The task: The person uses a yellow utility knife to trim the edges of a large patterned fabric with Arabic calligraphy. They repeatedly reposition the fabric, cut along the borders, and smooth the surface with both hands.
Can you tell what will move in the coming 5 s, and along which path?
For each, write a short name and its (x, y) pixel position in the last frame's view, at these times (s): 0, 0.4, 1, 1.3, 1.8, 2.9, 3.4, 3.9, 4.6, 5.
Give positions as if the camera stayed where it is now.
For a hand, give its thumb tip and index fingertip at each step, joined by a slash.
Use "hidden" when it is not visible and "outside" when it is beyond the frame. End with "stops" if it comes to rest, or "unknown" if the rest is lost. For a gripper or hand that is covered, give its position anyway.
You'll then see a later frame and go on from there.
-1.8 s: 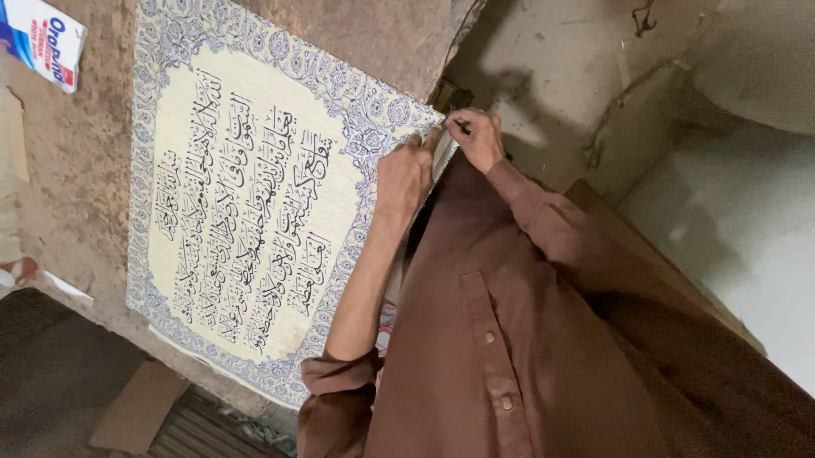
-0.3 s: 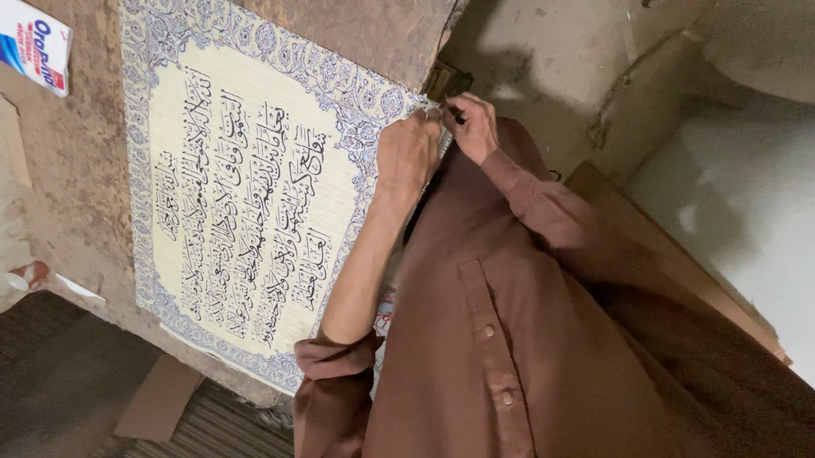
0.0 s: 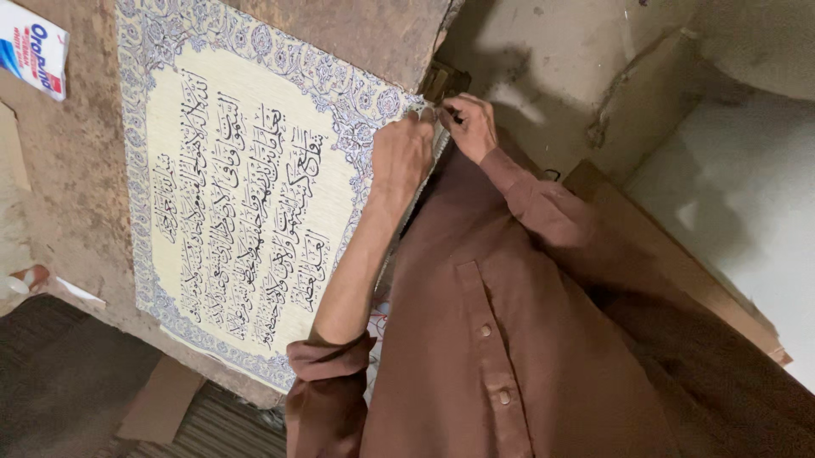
yellow utility knife: hidden hidden (430, 114) (426, 118) (392, 165) (392, 154) (401, 142) (367, 209) (376, 188) (354, 220)
long white fabric edge strip: (441, 140) (443, 138) (442, 136) (440, 133) (434, 147) (428, 150) (434, 144) (426, 165) (422, 179) (438, 143)
left hand: (421, 124)/(420, 124) (425, 130)/(425, 120) (417, 140)/(419, 125) (417, 140)/(417, 134) (384, 181)/(396, 160) (389, 170)/(399, 137) (406, 152)/(406, 134) (366, 216)/(370, 191) (377, 200)/(381, 171) (405, 169)/(402, 170)
right hand: (443, 111)/(441, 103) (448, 110)/(445, 105) (451, 108)/(448, 103) (452, 108)/(451, 103) (458, 102)/(457, 97) (430, 129)/(433, 125) (432, 127)/(433, 125) (451, 122)/(454, 117) (420, 155)/(422, 150) (425, 140)/(425, 133)

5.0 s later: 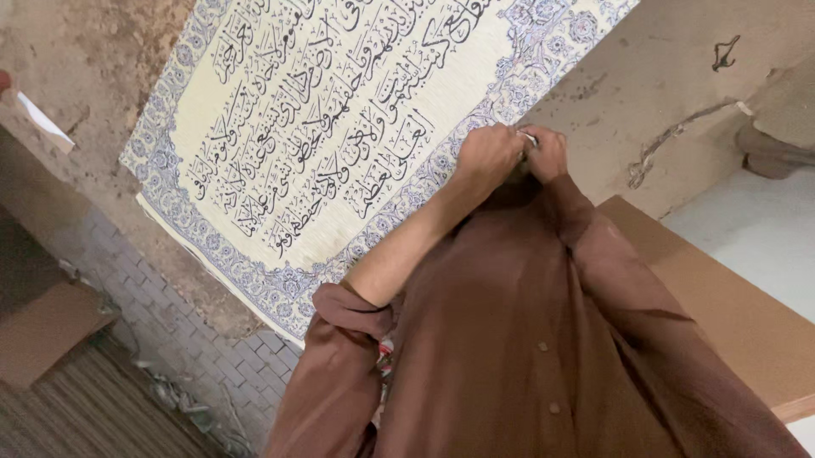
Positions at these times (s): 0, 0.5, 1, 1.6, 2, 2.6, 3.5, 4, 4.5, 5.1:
yellow utility knife: (446, 172) (403, 198) (421, 184) (368, 237) (334, 269) (313, 294) (284, 328) (274, 336) (265, 343) (249, 361)
long white fabric edge strip: (527, 142) (471, 175) (445, 187) (423, 206) (399, 229) (401, 243) (342, 298) (344, 295) (325, 298) (307, 321)
left hand: (509, 147)/(505, 147) (404, 212)/(416, 196) (414, 198)/(429, 175) (368, 249)/(369, 233) (328, 285)/(344, 260) (369, 262)/(367, 255) (281, 339)/(292, 316) (313, 317)/(309, 309) (269, 353)/(272, 337) (250, 371)/(254, 352)
right hand: (519, 135)/(519, 130) (524, 143)/(528, 137) (450, 176)/(452, 175) (454, 187)/(457, 181) (419, 225)/(430, 205) (397, 243)/(397, 235) (348, 286)/(356, 276) (340, 292)/(342, 284) (348, 287)/(354, 278) (298, 317)/(302, 309)

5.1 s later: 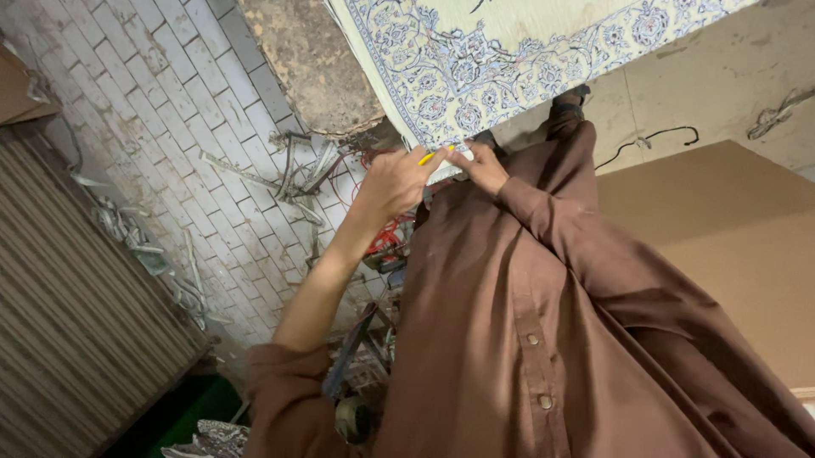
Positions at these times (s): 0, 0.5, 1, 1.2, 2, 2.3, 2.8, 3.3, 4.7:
cream and blue calligraphy fabric panel: (490, 25) (490, 25) (490, 25) (490, 25) (490, 25) (490, 25) (490, 25) (490, 25) outside
yellow utility knife: (429, 158) (428, 159) (426, 160) (423, 161) (417, 166) (399, 169) (381, 187) (406, 158) (177, 259)
long white fabric edge strip: (451, 165) (460, 158) (449, 163) (449, 161) (451, 160) (452, 157) (427, 169) (433, 167) hidden
left hand: (422, 173)/(444, 147) (442, 159)/(448, 139) (423, 176)/(432, 154) (419, 180)/(430, 151) (400, 181)/(418, 153) (387, 196)/(409, 163) (378, 203)/(397, 174) (403, 173)/(415, 151) (208, 233)/(205, 238)
right hand: (450, 155)/(446, 153) (456, 155)/(452, 159) (453, 171)/(459, 168) (452, 167)/(456, 154) (464, 167)/(465, 165) (470, 167)/(465, 161) (427, 159)/(426, 152) (428, 162)/(429, 168) (535, 64)/(537, 52)

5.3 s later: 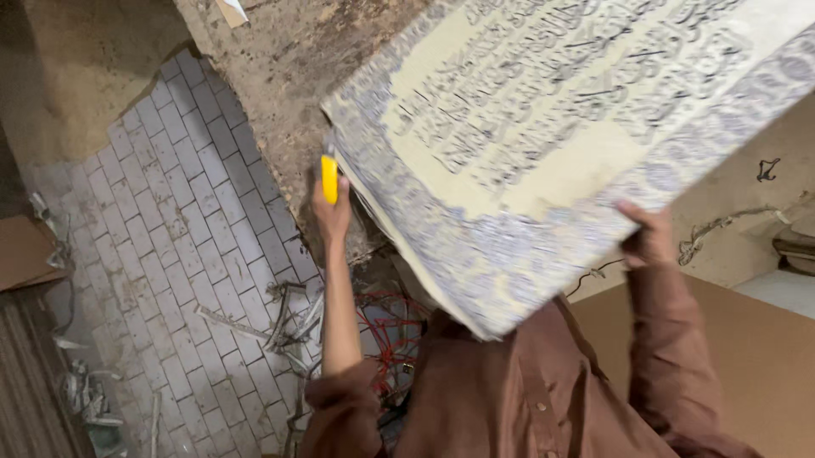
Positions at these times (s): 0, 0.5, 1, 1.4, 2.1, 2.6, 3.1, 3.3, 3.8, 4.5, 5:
cream and blue calligraphy fabric panel: (579, 89) (568, 47) (546, 3) outside outside outside outside outside outside stops
yellow utility knife: (330, 176) (350, 95) (368, 97) (330, 100) (426, 173) (451, 162) (744, 127) (801, 146) outside (806, 150) (800, 153)
short patterned fabric edge strip: hidden hidden hidden hidden (563, 250) (563, 250) (583, 224) (595, 222) (562, 214) (555, 216) (567, 211)
left hand: (345, 175)/(339, 177) (361, 105)/(346, 109) (372, 102)/(359, 107) (343, 97)/(338, 95) (444, 166)/(430, 177) (470, 167)/(453, 165) (743, 136)/(733, 126) (792, 150)/(791, 135) (809, 149)/outside (801, 153)/(782, 155) (787, 156)/(786, 150)
right hand: (624, 207)/(631, 181) (625, 240)/(663, 198) (651, 178)/(698, 113) (697, 152)/(747, 51) (726, 74)/(730, 42) (757, 131)/(779, 112) (761, 159)/(759, 154) (757, 164)/(753, 163) (765, 159)/(768, 159) (755, 166)/(764, 162) (764, 169)/(769, 168)

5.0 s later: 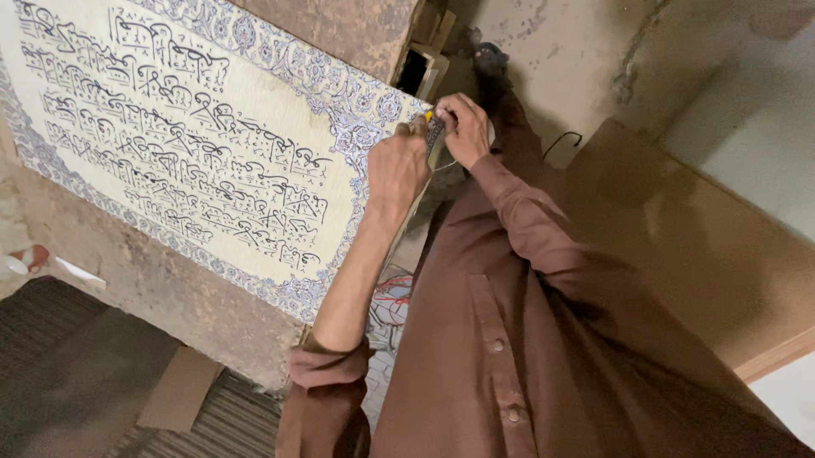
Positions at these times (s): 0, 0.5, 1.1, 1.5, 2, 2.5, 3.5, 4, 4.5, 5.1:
yellow utility knife: (428, 117) (423, 126) (396, 143) (416, 137) (386, 207) (392, 195) (376, 222) (368, 214) (368, 242) (380, 292)
short patterned fabric edge strip: (434, 140) (440, 135) (440, 159) (465, 141) (462, 137) (446, 171) (460, 152) (434, 187) (443, 163) (493, 170)
left hand: (415, 142)/(416, 124) (413, 152)/(412, 151) (383, 184)/(387, 148) (404, 162)/(409, 135) (374, 236)/(384, 206) (383, 221)/(385, 193) (359, 252)/(362, 220) (358, 245)/(355, 216) (353, 272)/(353, 248) (384, 306)/(376, 303)
right hand: (442, 114)/(443, 112) (445, 112)/(448, 109) (441, 124)/(443, 108) (439, 131)/(440, 126) (473, 134)/(476, 129) (417, 179)/(420, 170) (442, 143)/(443, 126) (396, 205)/(401, 204) (411, 188)/(421, 184) (387, 294)/(385, 286)

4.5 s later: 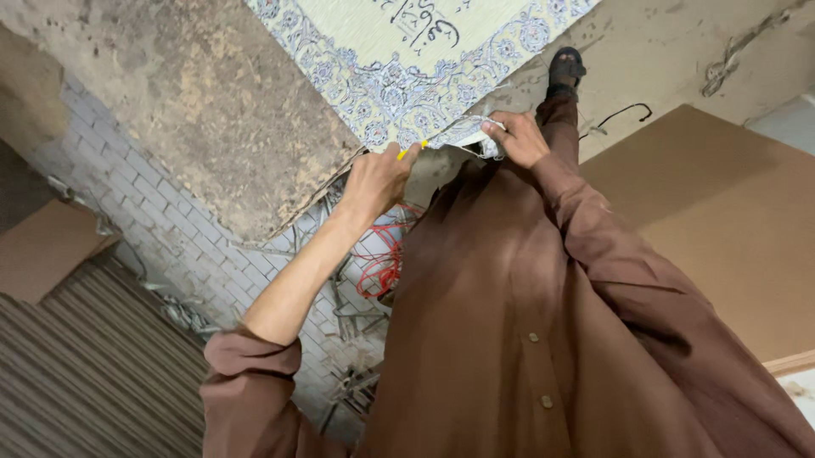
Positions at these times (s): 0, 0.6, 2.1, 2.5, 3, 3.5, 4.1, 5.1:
cream and blue calligraphy fabric panel: (414, 25) (414, 25) (414, 25) outside outside outside outside outside
yellow utility knife: (407, 151) (373, 210) (228, 161) stops
short patterned fabric edge strip: (469, 132) (481, 179) hidden hidden hidden hidden hidden hidden
left hand: (398, 169)/(414, 144) (397, 222)/(387, 215) (300, 154)/(261, 148) (360, 160)/(349, 154) (455, 167)/(440, 161) (384, 174)/(366, 179) (249, 109)/(245, 98) outside
right hand: (489, 126)/(495, 129) (410, 212)/(409, 204) (624, 28)/(627, 19) outside (606, 146)/(598, 122) outside outside outside

